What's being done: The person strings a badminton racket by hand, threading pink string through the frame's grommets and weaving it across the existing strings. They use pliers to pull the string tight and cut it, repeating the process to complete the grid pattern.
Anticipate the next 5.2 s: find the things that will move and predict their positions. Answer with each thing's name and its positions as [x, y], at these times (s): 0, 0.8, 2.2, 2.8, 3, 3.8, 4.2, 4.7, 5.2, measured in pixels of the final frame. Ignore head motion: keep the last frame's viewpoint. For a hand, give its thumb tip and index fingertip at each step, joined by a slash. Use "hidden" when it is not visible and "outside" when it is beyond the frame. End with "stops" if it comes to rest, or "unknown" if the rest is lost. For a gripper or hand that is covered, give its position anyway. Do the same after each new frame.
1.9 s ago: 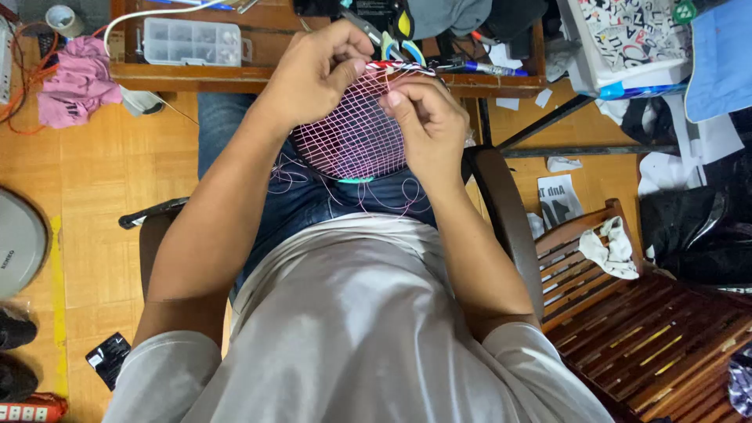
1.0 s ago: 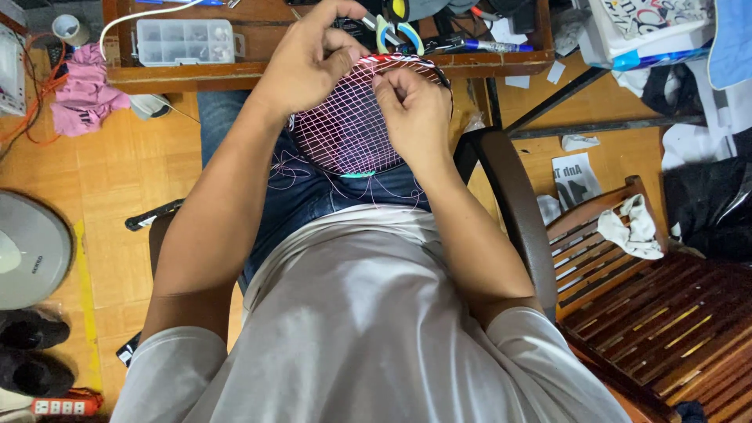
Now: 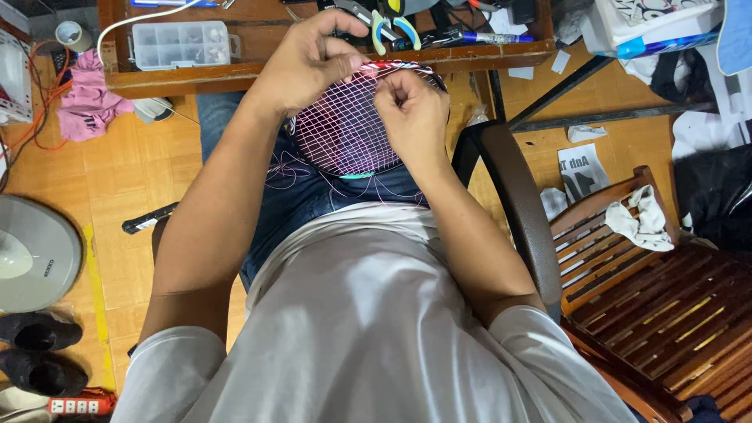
badminton racket: [350, 122] [348, 133] [269, 12] outside outside outside outside [15, 5] outside
pink racket string: [371, 188] [355, 193] [351, 66] [406, 27] [355, 12] [425, 69] [419, 78] [407, 93] [403, 110]
left hand: [359, 62]/[364, 32] [367, 71]/[371, 71] [214, 95]/[211, 81] [127, 67]/[112, 57] [163, 61]/[152, 45] [159, 66]/[147, 45] [134, 63]/[129, 52] [13, 79]/outside [146, 70]/[141, 56]
right hand: [380, 84]/[383, 92] [370, 84]/[381, 89] [357, 65]/[354, 65] [525, 25]/[525, 33] [385, 38]/[385, 34] [568, 42]/[571, 43] [587, 72]/[592, 72] outside [454, 18]/[461, 19]

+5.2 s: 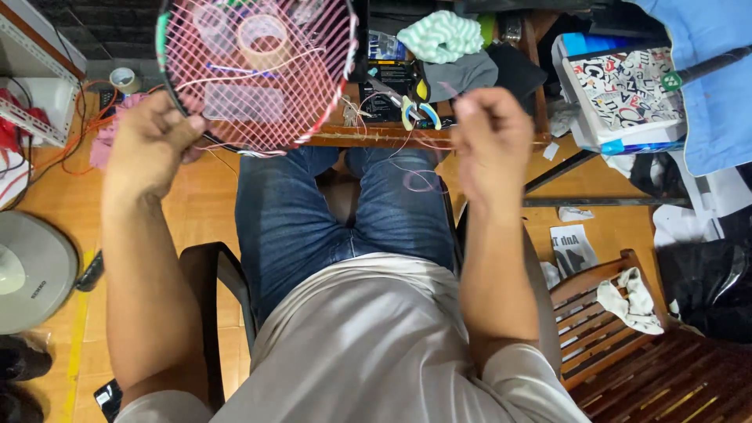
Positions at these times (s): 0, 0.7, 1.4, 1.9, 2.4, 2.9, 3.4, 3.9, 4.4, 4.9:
badminton racket: [259, 68] [281, 75] [286, 73] [293, 56] [323, 52] [297, 55] [320, 64] [319, 60] [318, 58] [333, 61]
pink racket string: [417, 170] [370, 181] [377, 182] [374, 173] [384, 158] [407, 172] [376, 170] [385, 158] stops
left hand: [201, 118]/[201, 107] [221, 121]/[225, 115] [226, 120]/[228, 112] [239, 114]/[230, 96] [267, 124]/[252, 114] [251, 118]/[242, 103] [261, 123]/[256, 108] [263, 122]/[255, 104] [267, 121]/[256, 108] [277, 127]/[265, 118]
right hand: [464, 105]/[470, 106] [386, 102]/[382, 106] [383, 98]/[379, 100] [380, 76]/[383, 75] [402, 63]/[405, 67] [420, 66]/[412, 67] [427, 84]/[412, 58] [422, 76]/[413, 63] [416, 61]/[409, 64] [419, 60]/[415, 68]

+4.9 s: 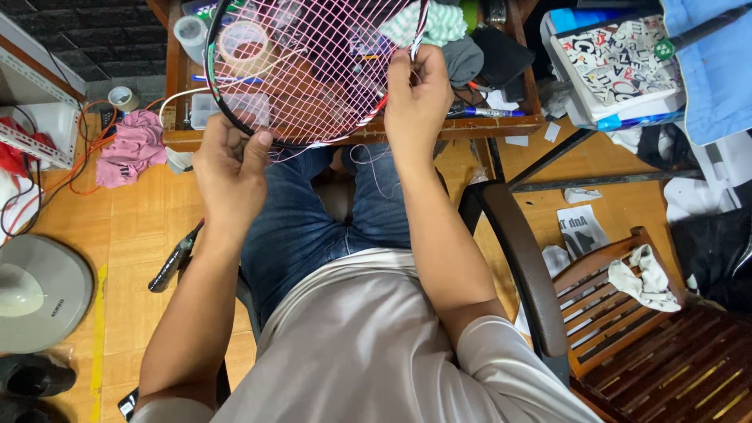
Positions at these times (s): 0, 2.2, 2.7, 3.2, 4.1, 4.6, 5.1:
badminton racket: [315, 61] [330, 99] [335, 109] [332, 107] [336, 116] [341, 122] [334, 125]
pink racket string: [371, 155] [271, 195] [385, 181] [394, 185] [401, 196] stops
left hand: [266, 131]/[254, 123] [381, 17]/[377, 9] [379, 97]/[380, 68] [363, 32]/[369, 11] [362, 47]/[377, 33] [359, 45]/[374, 29] [355, 78]/[361, 59]
right hand: [400, 54]/[398, 62] [399, 80]/[409, 84] [408, 89]/[403, 89] [404, 87]/[399, 94] [405, 89]/[413, 86] [399, 94]/[397, 91] [391, 81]/[401, 84]

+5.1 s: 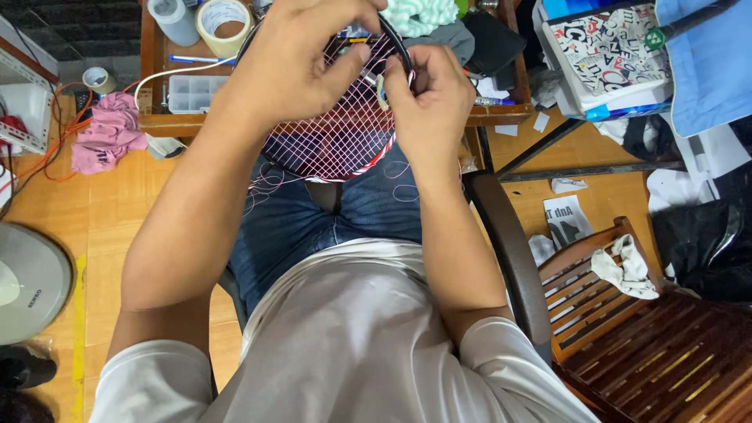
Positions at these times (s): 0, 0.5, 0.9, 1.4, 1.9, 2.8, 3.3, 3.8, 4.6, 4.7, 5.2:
badminton racket: [333, 106] [321, 112] [324, 118] [325, 125] [332, 126] [332, 134] stops
pink racket string: [399, 179] [394, 191] [402, 198] [402, 194] [410, 197] [409, 200] [411, 200] [404, 206] [415, 202] [416, 204] [411, 200]
left hand: [357, 56]/[364, 34] [359, 73]/[352, 66] [336, 66]/[340, 48] [352, 87]/[348, 63] [355, 78]/[344, 70] [361, 86]/[356, 78] [334, 69]/[337, 54] [356, 89]/[353, 65] [329, 86]/[336, 55] [336, 90]/[335, 66] [331, 75]/[321, 72]
right hand: [392, 61]/[402, 65] [388, 66]/[386, 65] [377, 70]/[379, 70] [386, 77]/[381, 72] [377, 77]/[378, 82] [381, 78]/[377, 77] [373, 78]/[377, 81] [374, 79]/[370, 76] [374, 70]/[379, 69] [364, 75]/[363, 72] [349, 77]/[357, 80]

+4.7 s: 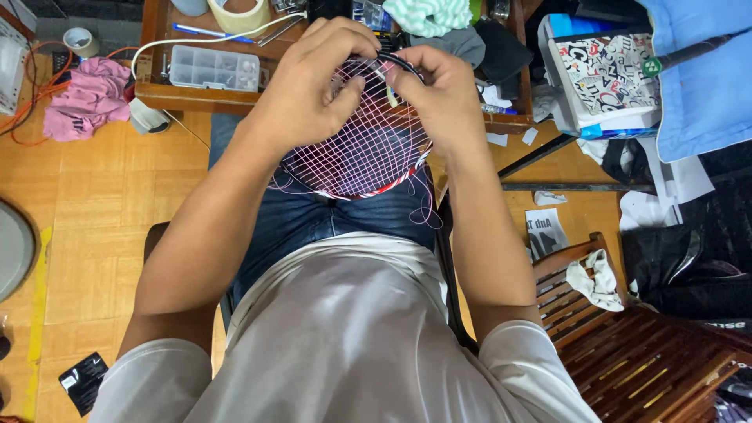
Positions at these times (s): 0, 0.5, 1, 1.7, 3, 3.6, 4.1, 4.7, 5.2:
badminton racket: [355, 129] [352, 127] [345, 131] [347, 133] [350, 145] [352, 153] [352, 148] [357, 155] [350, 102]
pink racket string: [425, 204] [422, 200] [416, 202] [415, 204] [414, 221] [406, 212] [408, 209] [378, 101] [413, 118]
left hand: [360, 83]/[365, 58] [356, 66]/[348, 62] [337, 81]/[339, 62] [332, 75]/[333, 63] [353, 85]/[350, 82] [360, 94]/[363, 88] [362, 90]/[365, 87] [368, 87]/[366, 90] [291, 132]/[295, 126]
right hand: [387, 70]/[385, 66] [371, 71]/[377, 74] [362, 75]/[361, 68] [360, 78]/[371, 72] [379, 96]/[384, 87] [381, 118]/[382, 119] [380, 114]/[381, 117] [383, 102]/[385, 96] [453, 108]/[446, 106]

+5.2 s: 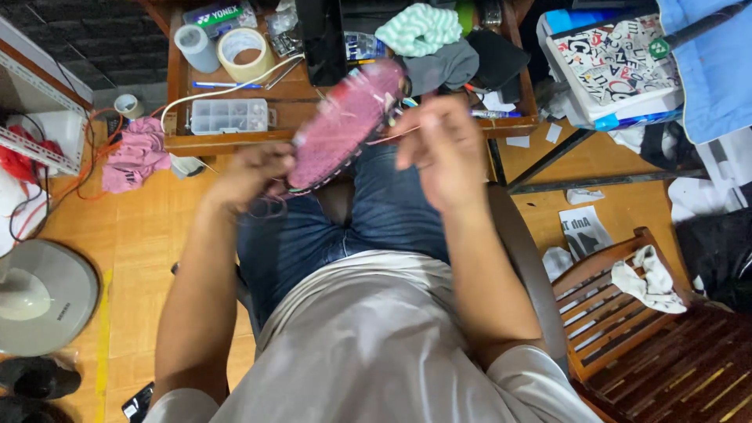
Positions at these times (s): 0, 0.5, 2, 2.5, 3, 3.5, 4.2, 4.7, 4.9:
badminton racket: [344, 127] [263, 84] [299, 99] stops
pink racket string: [394, 136] [442, 109] [392, 138] [382, 161] stops
left hand: [291, 162]/[295, 156] [211, 146]/[211, 139] [237, 149]/[243, 142] stops
right hand: [432, 122]/[425, 121] [617, 90]/[599, 91] [417, 112]/[417, 113] [389, 112]/[387, 114] stops

